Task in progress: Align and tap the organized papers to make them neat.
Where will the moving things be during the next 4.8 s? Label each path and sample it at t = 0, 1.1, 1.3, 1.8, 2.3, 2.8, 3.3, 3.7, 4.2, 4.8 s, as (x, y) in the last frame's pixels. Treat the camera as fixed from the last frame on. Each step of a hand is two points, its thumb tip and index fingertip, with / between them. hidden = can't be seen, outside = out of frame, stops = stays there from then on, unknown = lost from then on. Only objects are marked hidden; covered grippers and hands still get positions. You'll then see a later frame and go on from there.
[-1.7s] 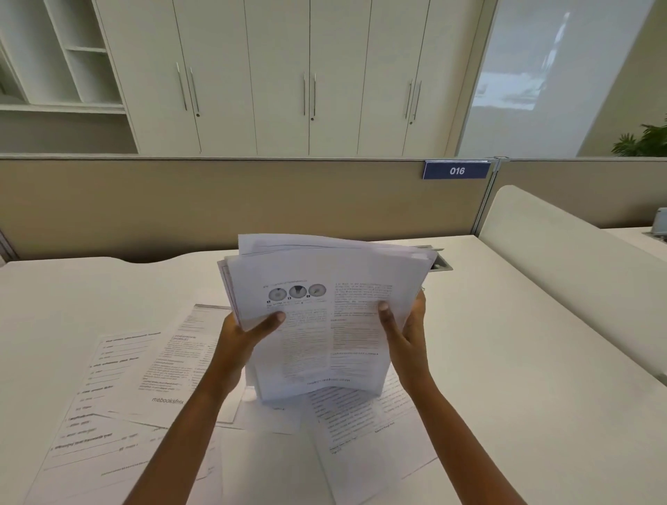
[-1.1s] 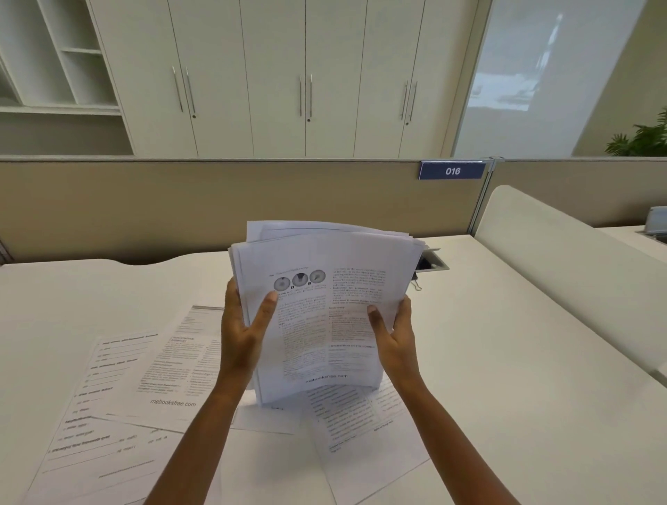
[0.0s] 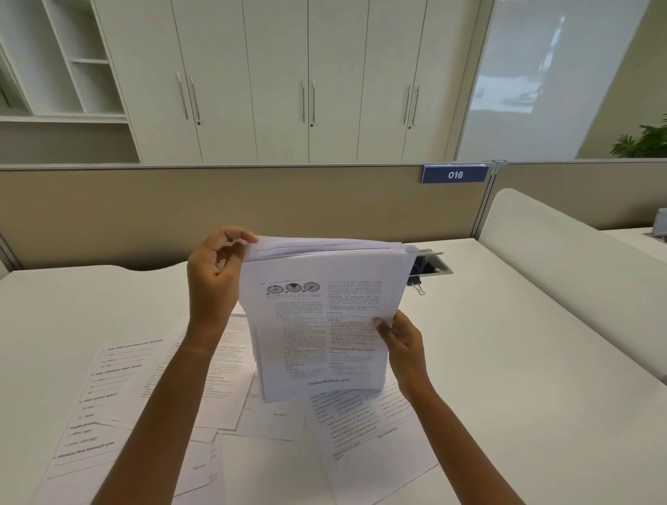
stack of printed papers: (323, 318) (318, 324) (323, 318) (327, 314) (324, 329) (318, 322) (256, 333) (262, 337) (271, 347) (329, 353)
two-column text sheet: (372, 432) (372, 432) (372, 432) (372, 432) (372, 432) (372, 432) (375, 417) (401, 369) (354, 315) (335, 352)
left hand: (242, 240)/(253, 237) (212, 236)/(216, 242) (213, 232)/(234, 239) (283, 309)/(276, 280) (286, 340)/(269, 320) (286, 384)/(281, 377) (247, 381)/(240, 371) (246, 383)/(239, 371) (287, 397)/(289, 382) (290, 400)/(298, 390)
right hand: (374, 319)/(368, 311) (376, 317)/(370, 311) (384, 315)/(377, 310) (387, 318)/(382, 308) (370, 331)/(372, 317) (375, 356)/(369, 353) (394, 405)/(436, 379) (442, 347)/(445, 343) (404, 322)/(402, 321) (371, 353)/(375, 339)

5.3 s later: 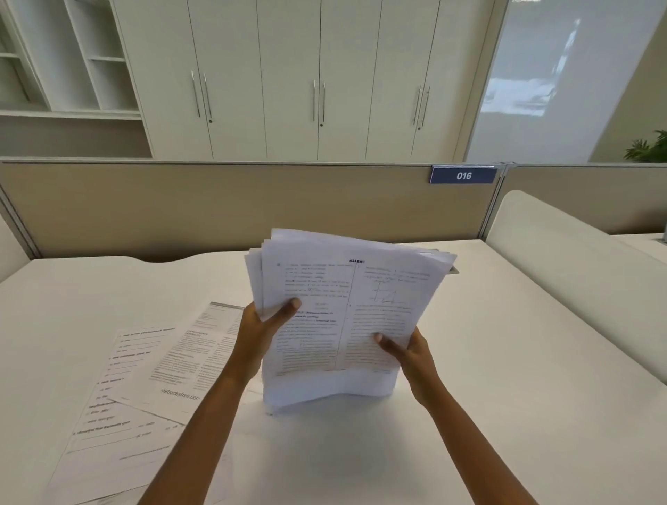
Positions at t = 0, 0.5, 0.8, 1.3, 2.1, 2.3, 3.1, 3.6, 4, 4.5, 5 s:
stack of printed papers: (339, 323) (354, 310) (387, 308) (383, 339) (364, 384) (364, 386) (351, 384) (355, 385) (352, 385) (359, 399) (338, 403)
two-column text sheet: (346, 323) (359, 308) (390, 307) (384, 338) hidden hidden hidden hidden hidden hidden hidden
printed sheets with gray table: (198, 359) (198, 359) (213, 355) (212, 356) (299, 376) (307, 374) (328, 375) (336, 375) (334, 377) (345, 406) hidden
fill-in form sheets: (120, 422) (120, 422) (120, 422) (120, 422) (120, 422) (120, 422) (120, 422) (147, 405) (151, 401) (274, 400) (305, 379)
left hand: (303, 300)/(298, 290) (315, 346)/(289, 313) (293, 407)/(255, 355) (247, 373)/(247, 347) (336, 357)/(314, 349) (264, 363)/(238, 359) (258, 362)/(244, 353) (229, 380)/(191, 361) (204, 367)/(197, 354) (329, 357)/(318, 333) (358, 372)/(342, 363)
right hand: (373, 335)/(379, 316) (387, 349)/(385, 338) (418, 345)/(416, 335) (418, 365)/(417, 358) (381, 382)/(375, 385) (407, 353)/(377, 374) (397, 392)/(394, 378) (404, 393)/(401, 379) (401, 395)/(398, 379) (372, 399)/(371, 382) (363, 382)/(374, 377)

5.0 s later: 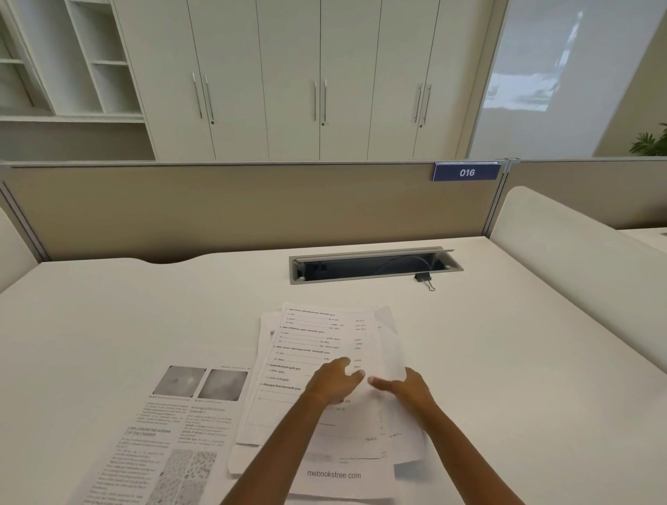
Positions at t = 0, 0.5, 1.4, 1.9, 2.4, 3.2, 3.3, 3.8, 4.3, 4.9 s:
stack of printed papers: (344, 401) (345, 393) (343, 390) (344, 389) (343, 389) (345, 392) (345, 391) (338, 361) (324, 316) (310, 331)
fill-in form sheets: (313, 375) (328, 372) (329, 369) (330, 368) (334, 375) hidden hidden hidden hidden hidden
printed sheet with two gray photos: (172, 437) (172, 437) (176, 434) (181, 424) (272, 271) (347, 391) (346, 390) (339, 360) (322, 321) (305, 336)
left hand: (364, 369)/(347, 361) (231, 375)/(211, 353) (202, 397)/(144, 405) (172, 379)/(152, 375) (249, 217)/(230, 209) (294, 344)/(263, 345) (299, 359)/(272, 364) (304, 359)/(272, 356) (292, 292)/(265, 262) (249, 275)/(235, 251)
right hand: (368, 380)/(380, 375) (388, 392)/(402, 378) (388, 392)/(401, 379) (389, 394)/(399, 380) (388, 393)/(399, 379) (393, 362)/(393, 369) (383, 370)/(385, 371) (371, 374)/(376, 355) (362, 311)/(380, 284) (377, 291)/(388, 262)

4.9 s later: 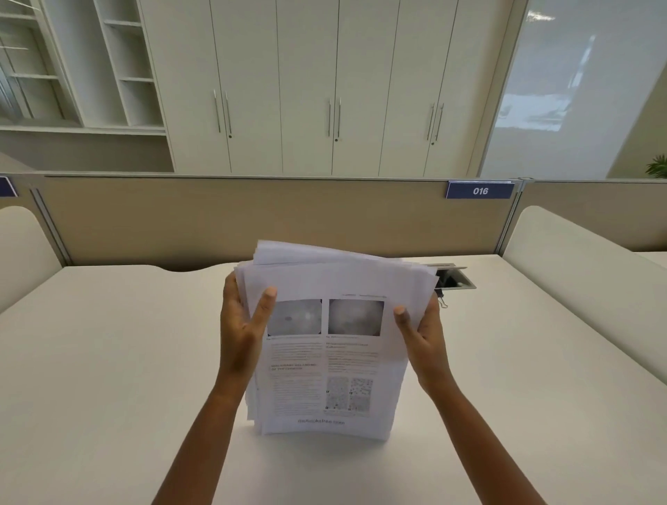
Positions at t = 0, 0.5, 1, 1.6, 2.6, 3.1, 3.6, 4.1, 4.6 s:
stack of printed papers: (328, 344) (329, 351) (329, 353) (328, 358) (336, 334) (332, 333) (335, 339) (334, 347) (334, 348)
printed sheet with two gray photos: (328, 349) (329, 354) (329, 355) (328, 358) (336, 337) (332, 336) (335, 342) (329, 368) (334, 350)
left hand: (271, 287)/(258, 263) (285, 267)/(285, 236) (256, 268)/(263, 256) (262, 319)/(255, 301) (305, 367)/(296, 347) (295, 350)/(294, 346) (296, 336)/(288, 309) (302, 325)/(289, 319) (296, 326)/(290, 306)
right hand: (396, 307)/(405, 278) (389, 320)/(401, 291) (383, 322)/(394, 303) (387, 320)/(387, 308) (366, 355)/(382, 335) (375, 345)/(384, 326) (384, 304)/(419, 274) (244, 287)/(261, 239) (311, 248)/(305, 247)

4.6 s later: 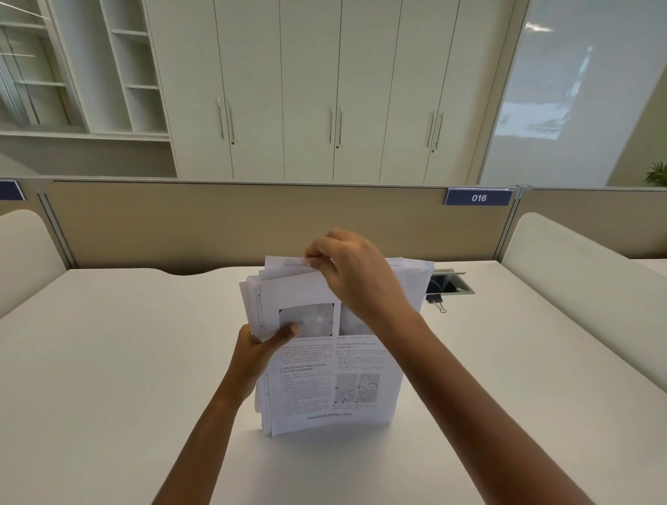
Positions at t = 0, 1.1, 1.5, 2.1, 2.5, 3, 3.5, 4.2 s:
stack of printed papers: (333, 349) (331, 344) (331, 326) (329, 323) (315, 321) (326, 305) (350, 319) (335, 328)
printed sheet with two gray photos: (333, 351) (331, 347) (331, 329) (329, 326) (317, 321) (328, 307) (350, 325) (337, 330)
left hand: (297, 327)/(291, 308) (291, 322)/(287, 299) (286, 293)/(283, 295) (300, 360)/(294, 345) (281, 330)/(282, 328) (295, 357)/(294, 343) (311, 351)/(310, 341) (300, 326)/(291, 304)
right hand: (312, 251)/(307, 251) (381, 223)/(388, 200) (375, 315)/(381, 307) (381, 338)/(381, 333) (366, 368)/(368, 363) (369, 370)/(372, 356) (385, 326)/(396, 320) (377, 343)/(389, 323)

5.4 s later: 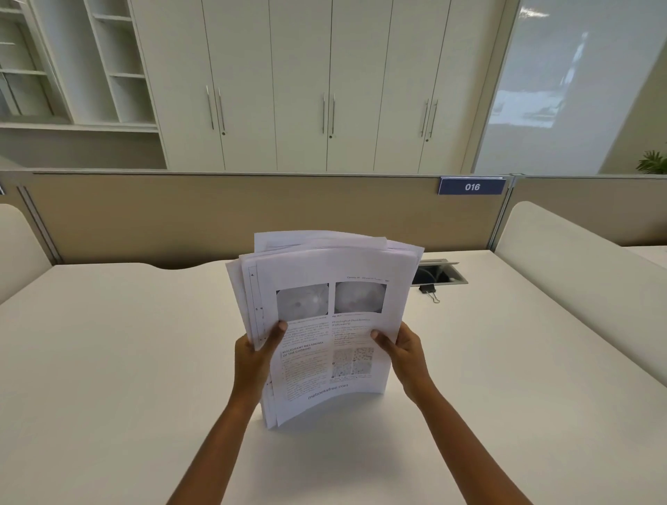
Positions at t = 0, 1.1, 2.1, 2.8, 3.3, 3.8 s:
left hand: (292, 329)/(282, 320) (286, 316)/(281, 300) (282, 298)/(281, 293) (278, 301)/(280, 291) (287, 303)/(255, 275) (297, 354)/(294, 342)
right hand: (371, 331)/(371, 318) (473, 207)/(465, 207) (405, 239)/(402, 242) (411, 249)/(400, 247) (379, 315)/(379, 305) (374, 340)/(374, 328)

